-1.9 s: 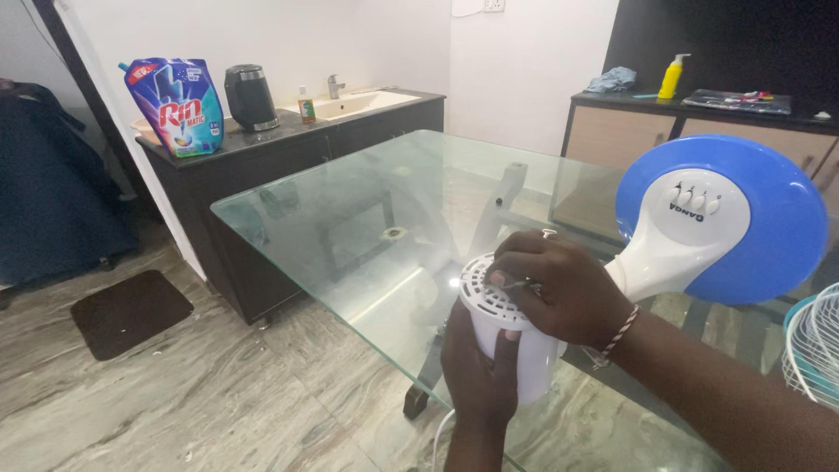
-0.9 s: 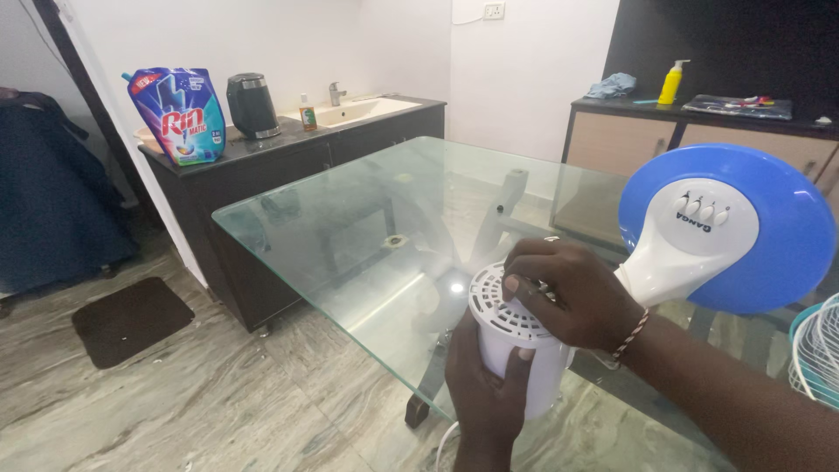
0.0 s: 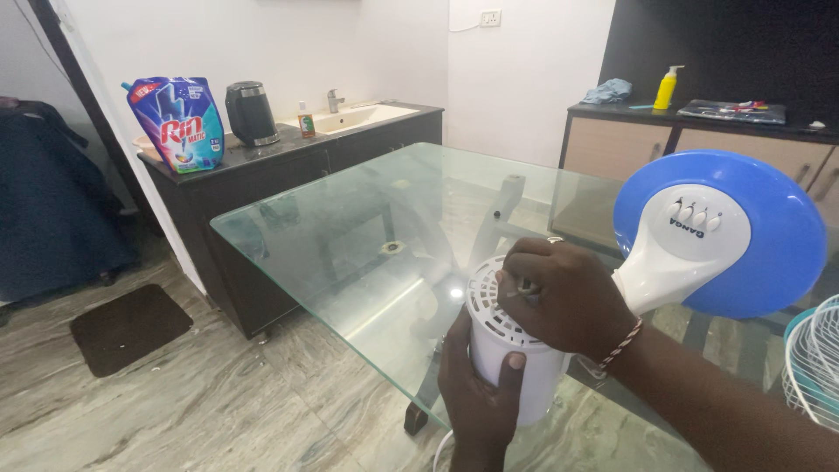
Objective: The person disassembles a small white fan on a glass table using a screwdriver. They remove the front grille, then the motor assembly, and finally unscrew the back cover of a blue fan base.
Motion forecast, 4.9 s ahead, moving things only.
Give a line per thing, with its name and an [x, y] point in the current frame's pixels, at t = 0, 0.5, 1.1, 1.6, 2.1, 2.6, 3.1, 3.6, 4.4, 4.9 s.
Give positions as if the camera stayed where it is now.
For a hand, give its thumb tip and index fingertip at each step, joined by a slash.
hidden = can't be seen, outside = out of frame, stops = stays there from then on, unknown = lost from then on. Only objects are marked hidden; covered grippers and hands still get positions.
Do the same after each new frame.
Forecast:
green-handled screwdriver: [522, 290] [497, 280] [486, 288] [499, 301] [481, 294] [484, 293] [521, 211] [552, 230] [535, 221] [563, 235]
round white vented motor cover: [506, 304] [517, 316] [517, 310] [527, 320] [515, 311] [517, 313] [514, 300] [512, 293] [501, 290] [508, 285]
left hand: [521, 349]/[468, 303] [552, 370]/[468, 296] [545, 364]/[476, 299] [551, 367]/[478, 293] [544, 365]/[479, 295] [540, 360]/[476, 293] [534, 360]/[469, 294] [534, 362]/[470, 291] [523, 358]/[462, 294] [522, 353]/[460, 293]
right hand: [503, 282]/[514, 279] [493, 269]/[522, 279] [475, 269]/[501, 280] [486, 278]/[519, 281] [465, 270]/[502, 277] [470, 271]/[509, 279] [508, 209]/[535, 241] [521, 246]/[530, 270] [507, 230]/[528, 264] [522, 245]/[535, 271]

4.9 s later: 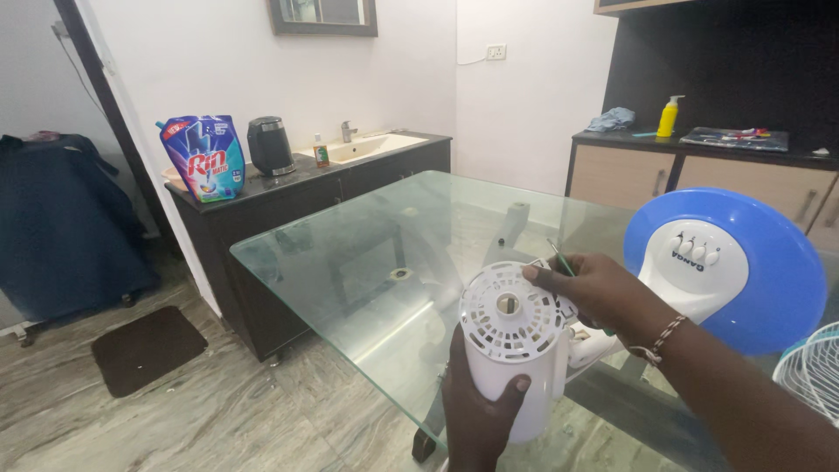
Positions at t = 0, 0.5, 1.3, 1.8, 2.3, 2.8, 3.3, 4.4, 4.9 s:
green-handled screwdriver: [564, 264] [601, 296] [632, 338] [573, 280] [591, 282] [640, 320] [610, 308] hidden hidden
round white vented motor cover: [513, 311] [529, 320] [546, 341] [509, 321] [510, 263] [577, 306] [578, 323] [533, 306] [533, 306]
fan body with blue base, white neck and motor: [690, 277] [687, 279] [690, 283] [684, 279] [687, 282] [686, 284] [688, 284] [688, 292] [709, 304]
left hand: [525, 377]/[466, 318] [527, 375]/[463, 316] [527, 375]/[463, 314] [521, 377]/[464, 318] [527, 375]/[459, 318] [526, 376]/[458, 317] [523, 371]/[458, 317] [546, 424]/[478, 331] [536, 433]/[464, 341]
right hand: [525, 273]/[539, 297] [558, 290]/[566, 328] [589, 340]/[589, 348] [538, 284]/[538, 295] [554, 267]/[554, 279] [598, 309]/[593, 313] [578, 317]/[586, 311] [551, 374]/[554, 327] [566, 375]/[551, 318]

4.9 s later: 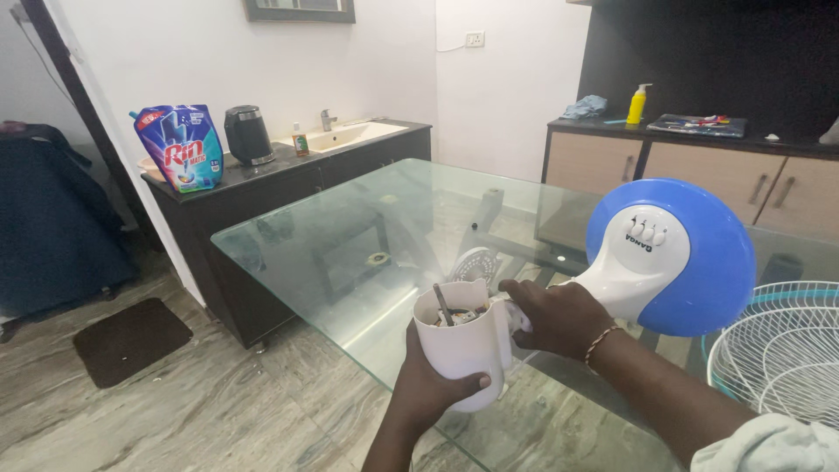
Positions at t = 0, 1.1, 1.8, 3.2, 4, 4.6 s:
green-handled screwdriver: hidden [465, 293] [488, 243] [497, 250] [491, 281] [483, 280]
white cylindrical motor housing: [463, 347] [462, 353] [465, 350] [335, 298] [351, 285] [351, 285]
fan body with blue base, white neck and motor: [636, 265] [641, 268] [633, 259] [623, 255] [620, 252] [615, 252]
left hand: [488, 380]/[429, 308] [489, 387]/[428, 305] [494, 392]/[434, 298] [336, 289]/[330, 317] [391, 340]/[371, 325] [411, 340]/[402, 341]
right hand: [521, 335]/[508, 286] [447, 326]/[454, 309] [469, 251]/[476, 257] [472, 256]/[471, 261] [468, 290]/[469, 293] [458, 288]/[462, 292]

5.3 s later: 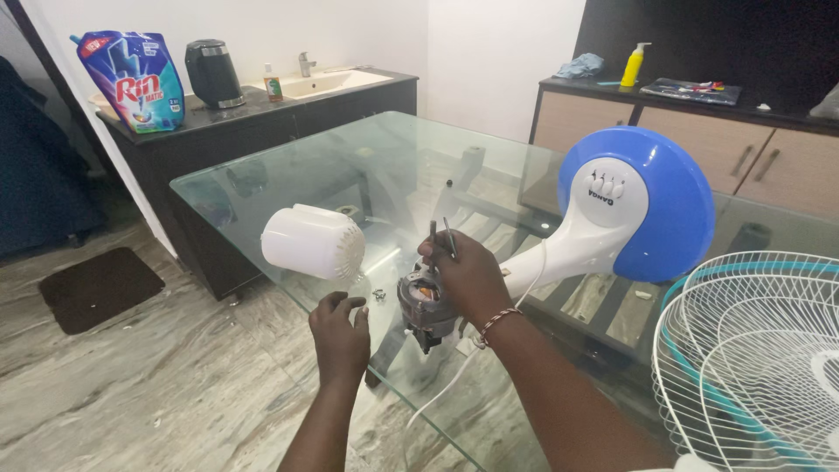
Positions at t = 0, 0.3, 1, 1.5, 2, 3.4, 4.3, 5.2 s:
green-handled screwdriver: [452, 243] [450, 244] [484, 286] hidden hidden hidden hidden hidden
fan body with blue base, white neck and motor: [600, 218] [600, 217] [593, 214] [587, 216] [601, 229] [614, 218] [633, 219] [574, 281]
left hand: [365, 312]/[364, 304] [376, 294]/[363, 286] [432, 259]/[428, 255] [458, 280]/[424, 268] [455, 286]/[422, 271] [433, 275]/[403, 262] [472, 173]/[470, 172] [477, 185]/[468, 159]
right hand: [423, 247]/[427, 255] [423, 248]/[426, 252] [487, 299]/[477, 273] [575, 360]/[547, 332] [603, 292]/[586, 271] [678, 175]/[704, 135] [679, 227]/[741, 172] [521, 292]/[575, 252]

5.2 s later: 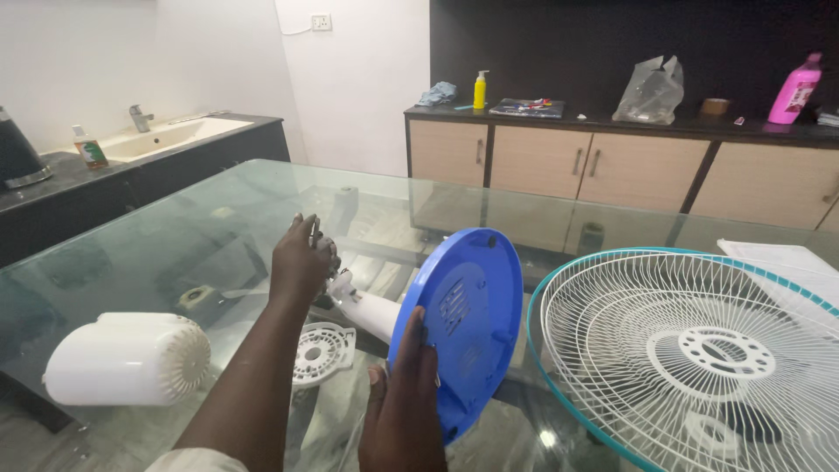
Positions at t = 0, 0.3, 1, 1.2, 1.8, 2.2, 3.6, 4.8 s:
green-handled screwdriver: hidden hidden hidden hidden [443, 428] hidden [385, 427] [397, 377]
fan body with blue base, white neck and motor: [439, 334] [420, 332] [383, 323] [382, 318] [375, 321] [375, 315] [373, 310] [377, 327]
left hand: [327, 243]/[313, 216] [316, 296]/[331, 285] [330, 399]/[361, 385] [340, 396]/[366, 385] [347, 394]/[351, 373] [334, 389]/[348, 376] [318, 368]/[334, 362] [282, 397]/[241, 385]
right hand: [376, 372]/[424, 313] [341, 389]/[373, 327] [383, 443]/[363, 380] [388, 442]/[368, 384] [464, 446]/[450, 417] [459, 447]/[443, 413] [380, 431]/[382, 393] [392, 384]/[396, 368]

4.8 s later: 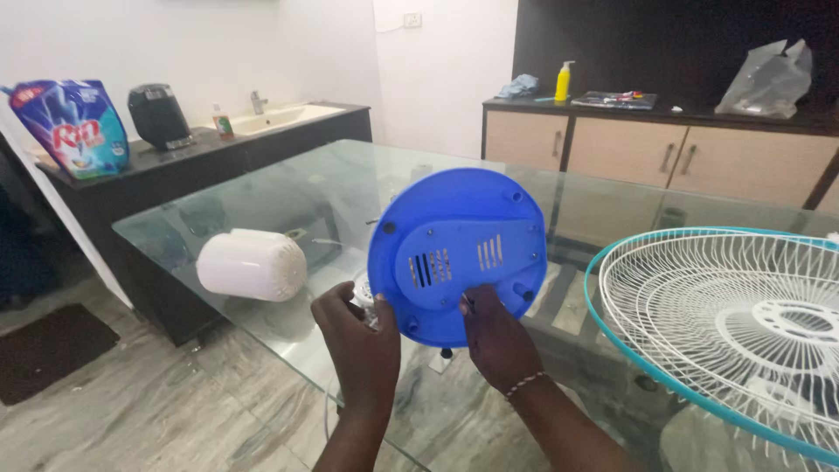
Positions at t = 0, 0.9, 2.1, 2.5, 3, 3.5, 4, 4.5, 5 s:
green-handled screwdriver: [468, 303] hidden hidden hidden [383, 154] [388, 189] [371, 265] stops
fan body with blue base, white neck and motor: [456, 257] [457, 259] [439, 269] [435, 267] [425, 260] [436, 265] [422, 271] [412, 266] [412, 257]
left hand: [382, 296]/[352, 284] [421, 203]/[420, 184] [401, 208]/[402, 186] [410, 223]/[392, 181] [396, 195]/[391, 187] [395, 183]/[380, 194] [378, 276]/[361, 265] stops
right hand: [464, 308]/[468, 296] [454, 241]/[453, 195] [422, 165]/[424, 164] [411, 167]/[412, 156] [416, 171]/[412, 165] [404, 175]/[399, 162] [377, 191]/[401, 192] [408, 219]/[385, 198] [397, 249]/[376, 216]

